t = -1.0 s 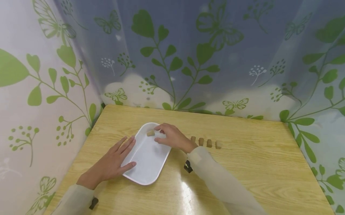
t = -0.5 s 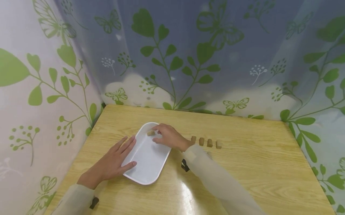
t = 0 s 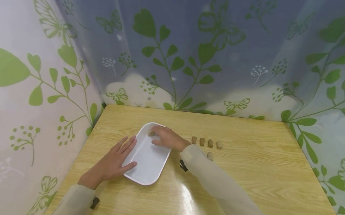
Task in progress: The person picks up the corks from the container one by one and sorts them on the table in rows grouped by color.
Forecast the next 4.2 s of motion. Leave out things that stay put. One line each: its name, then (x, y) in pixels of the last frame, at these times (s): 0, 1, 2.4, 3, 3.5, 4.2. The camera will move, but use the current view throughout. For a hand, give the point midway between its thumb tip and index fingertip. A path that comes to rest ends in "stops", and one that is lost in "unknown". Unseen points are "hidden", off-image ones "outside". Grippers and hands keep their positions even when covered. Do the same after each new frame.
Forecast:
light tan cork: (151, 134) (152, 137) (150, 142) (156, 144) (167, 143) (185, 145)
right hand: (153, 135) (154, 136) (151, 140) (156, 142) (168, 142) (185, 143)

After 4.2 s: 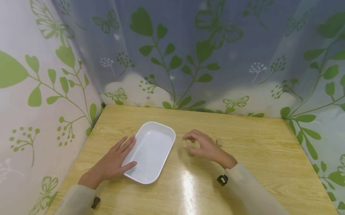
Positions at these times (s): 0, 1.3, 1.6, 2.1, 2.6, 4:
light tan cork: (184, 143) (214, 147) (217, 150) (220, 154) stops
right hand: (184, 142) (211, 146) (215, 148) (218, 152) stops

